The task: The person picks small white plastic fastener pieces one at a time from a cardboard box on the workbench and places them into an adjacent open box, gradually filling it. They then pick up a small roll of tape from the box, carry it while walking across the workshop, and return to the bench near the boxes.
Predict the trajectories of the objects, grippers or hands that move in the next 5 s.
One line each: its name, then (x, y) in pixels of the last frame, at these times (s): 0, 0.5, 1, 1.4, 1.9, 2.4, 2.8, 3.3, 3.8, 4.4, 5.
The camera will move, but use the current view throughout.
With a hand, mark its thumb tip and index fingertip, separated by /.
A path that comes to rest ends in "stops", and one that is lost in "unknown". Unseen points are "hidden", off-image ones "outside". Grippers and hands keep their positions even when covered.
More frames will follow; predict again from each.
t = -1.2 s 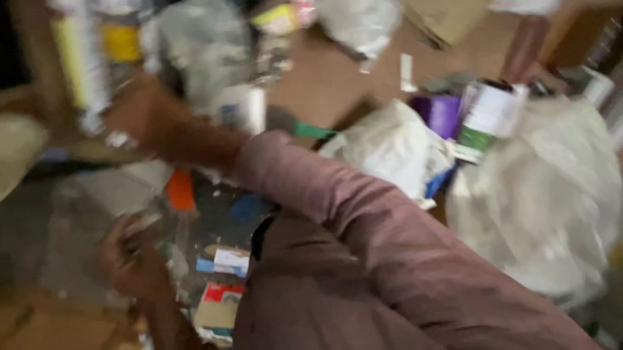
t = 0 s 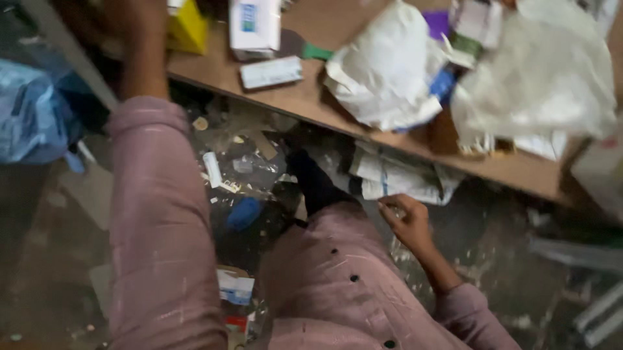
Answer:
small green tape roll: hidden hidden (145, 70) (367, 249) (549, 305) (580, 303) outside outside outside outside outside
large open brown cardboard box: (602, 177) (602, 177) (602, 177) (602, 177) (602, 177) (602, 177) (602, 177) (602, 177) (615, 141) (587, 143) outside
right hand: (382, 208)/(384, 202) (413, 289)/(415, 283) (420, 325)/(420, 324) (444, 300)/(443, 292) (554, 316)/(570, 304) (584, 313)/(606, 302) outside outside outside outside outside

